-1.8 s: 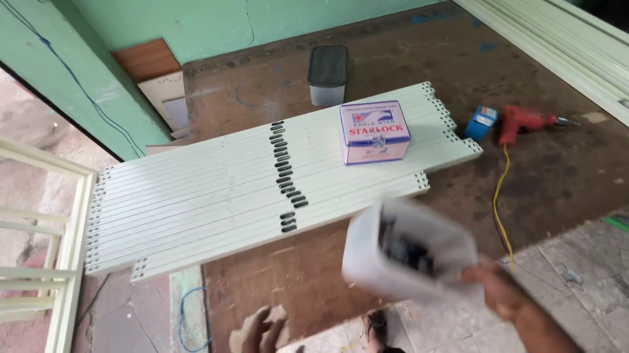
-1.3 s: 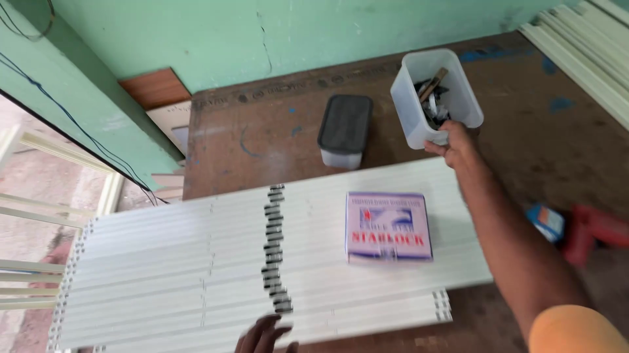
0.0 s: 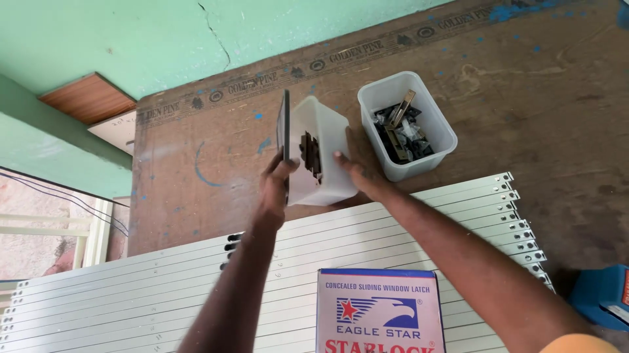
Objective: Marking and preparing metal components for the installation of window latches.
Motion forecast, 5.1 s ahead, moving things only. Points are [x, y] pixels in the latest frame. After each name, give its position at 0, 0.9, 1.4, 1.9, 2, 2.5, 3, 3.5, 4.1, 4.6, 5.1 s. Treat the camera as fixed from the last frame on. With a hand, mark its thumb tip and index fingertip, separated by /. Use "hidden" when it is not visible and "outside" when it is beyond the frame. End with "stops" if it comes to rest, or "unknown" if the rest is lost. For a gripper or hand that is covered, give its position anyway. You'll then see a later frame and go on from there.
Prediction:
black plastic lid: [285, 142] [246, 192] stops
bronze window latch: [395, 143] [387, 107] [331, 134] [324, 239] [325, 244] stops
bronze window latch: [402, 108] [402, 108] [402, 108] [402, 108] [402, 108] [399, 122] [326, 200] [318, 242] stops
bronze window latch: hidden hidden hidden hidden hidden hidden hidden hidden [321, 184] [320, 183] [313, 170]
left hand: [300, 168]/[291, 151] [269, 261]/[238, 240] [280, 272]/[261, 247] stops
right hand: [332, 157]/[351, 128] [385, 130]/[394, 118] [331, 154]/[327, 131] [336, 256]/[327, 237] [336, 247]/[323, 222] [407, 117]/[401, 108] [328, 209]/[320, 193] [321, 175]/[321, 170] [332, 184]/[329, 176] [335, 188]/[323, 172] [324, 172]/[322, 164]

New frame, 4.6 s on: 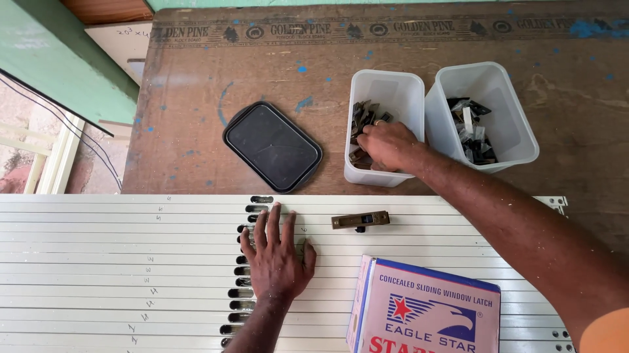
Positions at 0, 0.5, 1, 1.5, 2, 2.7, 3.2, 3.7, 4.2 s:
bronze window latch: [362, 155] [366, 138] [339, 202] [351, 206] [351, 206] hidden hidden hidden hidden
bronze window latch: hidden hidden hidden [377, 165] [347, 183] [352, 207] [352, 207] hidden hidden
bronze window latch: hidden hidden hidden hidden hidden [373, 153] [371, 182] [347, 204] [347, 204]
right hand: [376, 163]/[369, 143] [377, 144]/[377, 135] [356, 194]/[356, 197] [388, 148]/[378, 146] [364, 173]/[363, 167] [387, 146]/[379, 140] [381, 173]/[377, 164] [376, 161]/[376, 153] [397, 146]/[394, 136]

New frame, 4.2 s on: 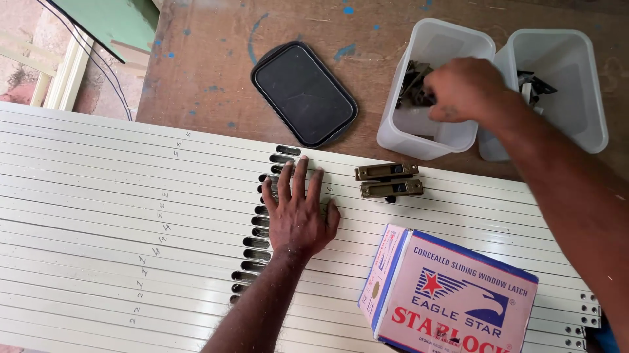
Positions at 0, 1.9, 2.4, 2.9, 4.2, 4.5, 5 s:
clear plastic tub of bronze latches: [436, 88] [436, 88] [436, 88] [436, 88] [436, 88] [436, 88] [404, 40]
bronze window latch: [425, 94] hidden hidden hidden [399, 161] [388, 178] [388, 178]
left hand: [330, 205]/[317, 170] [333, 206]/[319, 175] [340, 205]/[329, 178] [317, 182]/[311, 154] [316, 204]/[307, 171] stops

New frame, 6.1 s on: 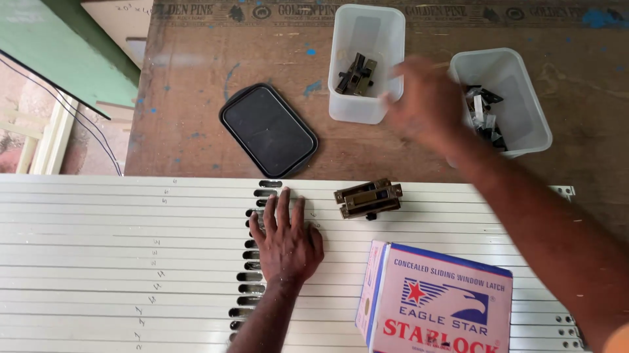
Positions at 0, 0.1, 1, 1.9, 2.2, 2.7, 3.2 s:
clear plastic tub of mixed hardware: [500, 103] [489, 106] [358, 52] [354, 74] stops
pink Starlock cardboard box: [437, 300] [437, 300] [437, 300] [437, 300] [418, 295] [424, 309] [441, 316]
left hand: [309, 230]/[297, 198] [309, 230]/[297, 199] [309, 230]/[295, 197] outside/[312, 327] outside/[368, 306] [437, 296]/[429, 237] [430, 321]/[409, 251]
right hand: [378, 104]/[385, 82] [410, 86]/[428, 70] [320, 29]/outside outside outside/[464, 331] [463, 286]/[496, 249] [439, 338]/[494, 279]

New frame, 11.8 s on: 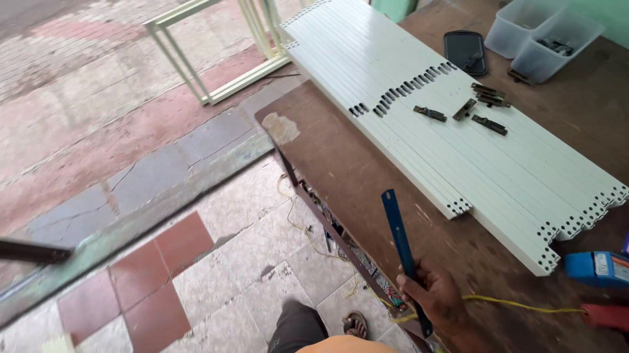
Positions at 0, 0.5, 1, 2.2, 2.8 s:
blue hacksaw blade: [405, 257] [370, 206] [384, 214] [350, 151] [362, 142]
bunch of three white slotted metal profiles: [359, 110] [359, 110] [338, 104] [334, 135] [336, 135]
right hand: [402, 279]/[399, 271] [363, 215]/[363, 218] [376, 224]/[377, 231] [347, 140]/[354, 144] [356, 139]/[360, 143]

